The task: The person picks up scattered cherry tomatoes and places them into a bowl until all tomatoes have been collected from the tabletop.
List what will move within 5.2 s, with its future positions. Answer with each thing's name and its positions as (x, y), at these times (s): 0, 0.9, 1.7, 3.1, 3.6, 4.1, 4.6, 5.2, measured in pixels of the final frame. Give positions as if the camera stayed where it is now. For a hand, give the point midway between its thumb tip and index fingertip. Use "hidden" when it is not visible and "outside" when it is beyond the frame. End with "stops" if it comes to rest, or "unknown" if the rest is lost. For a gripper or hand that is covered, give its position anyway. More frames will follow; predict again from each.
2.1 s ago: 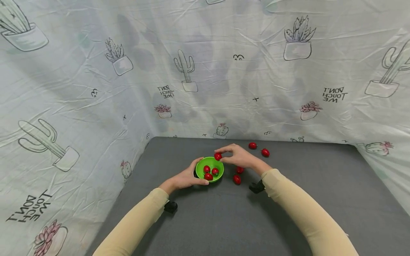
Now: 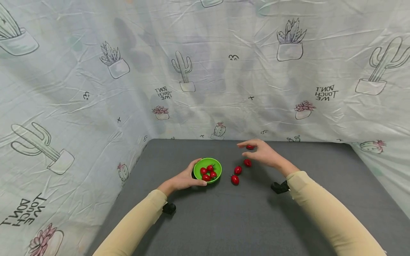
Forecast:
red cherry tomato: (262, 152) (262, 152) (262, 152) (263, 153) (263, 152) (263, 151) (260, 148) (246, 147)
right hand: (238, 151) (262, 145) (263, 147) (263, 153) (262, 153) (263, 151) (259, 147) (245, 146)

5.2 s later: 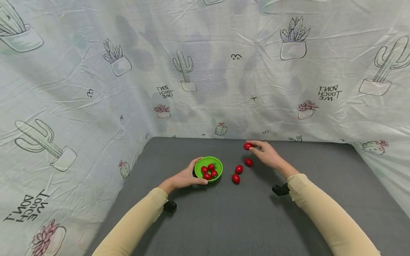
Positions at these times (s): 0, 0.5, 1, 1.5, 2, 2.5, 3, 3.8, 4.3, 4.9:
red cherry tomato: (247, 146) (232, 148) (219, 151) (212, 154) (208, 157) (208, 162) stops
right hand: (247, 145) (230, 148) (218, 151) (210, 153) (206, 158) (207, 156) (212, 153) (234, 143) (244, 143) (251, 148)

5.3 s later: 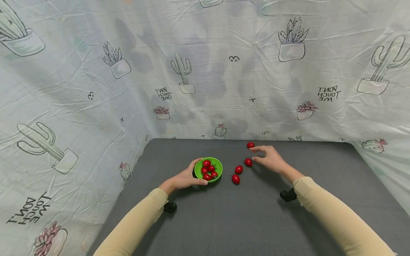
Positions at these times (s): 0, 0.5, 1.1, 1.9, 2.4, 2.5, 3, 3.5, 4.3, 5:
red cherry tomato: (248, 162) (248, 162) (248, 162) (248, 162) (248, 162) (248, 161) (250, 156) (247, 152) (240, 148) (227, 148)
right hand: (250, 155) (249, 161) (247, 162) (248, 163) (248, 163) (248, 162) (248, 157) (246, 153) (238, 148) (224, 149)

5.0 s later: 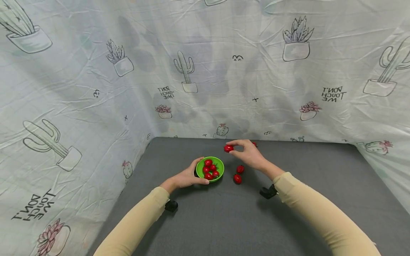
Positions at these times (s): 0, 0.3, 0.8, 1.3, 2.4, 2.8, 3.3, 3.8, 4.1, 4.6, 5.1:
red cherry tomato: (229, 148) (222, 149) (215, 156) (214, 164) (211, 169) stops
right hand: (226, 149) (219, 151) (213, 157) (211, 165) (219, 159) (230, 155) (240, 152) (252, 142) (256, 139) (257, 140) (254, 144)

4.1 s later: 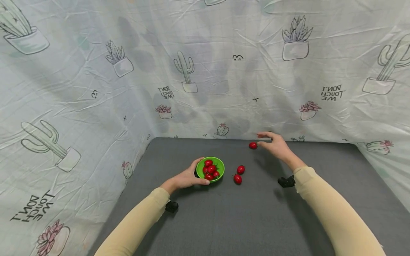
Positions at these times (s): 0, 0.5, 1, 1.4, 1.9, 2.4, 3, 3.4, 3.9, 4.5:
red cherry tomato: (253, 145) (253, 145) (253, 145) (253, 145) (252, 148) (251, 150) (250, 148) (248, 147) (240, 147) (232, 151)
right hand: (256, 138) (257, 139) (254, 143) (252, 146) (252, 148) (251, 150) (250, 148) (246, 147) (238, 148) (230, 151)

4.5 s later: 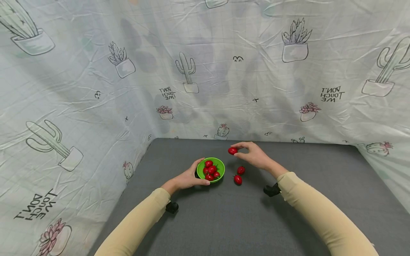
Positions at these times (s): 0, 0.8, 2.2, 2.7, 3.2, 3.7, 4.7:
red cherry tomato: (233, 151) (224, 156) (219, 167) stops
right hand: (231, 151) (223, 157) (217, 166) (221, 160) (228, 157) (234, 158) (238, 165)

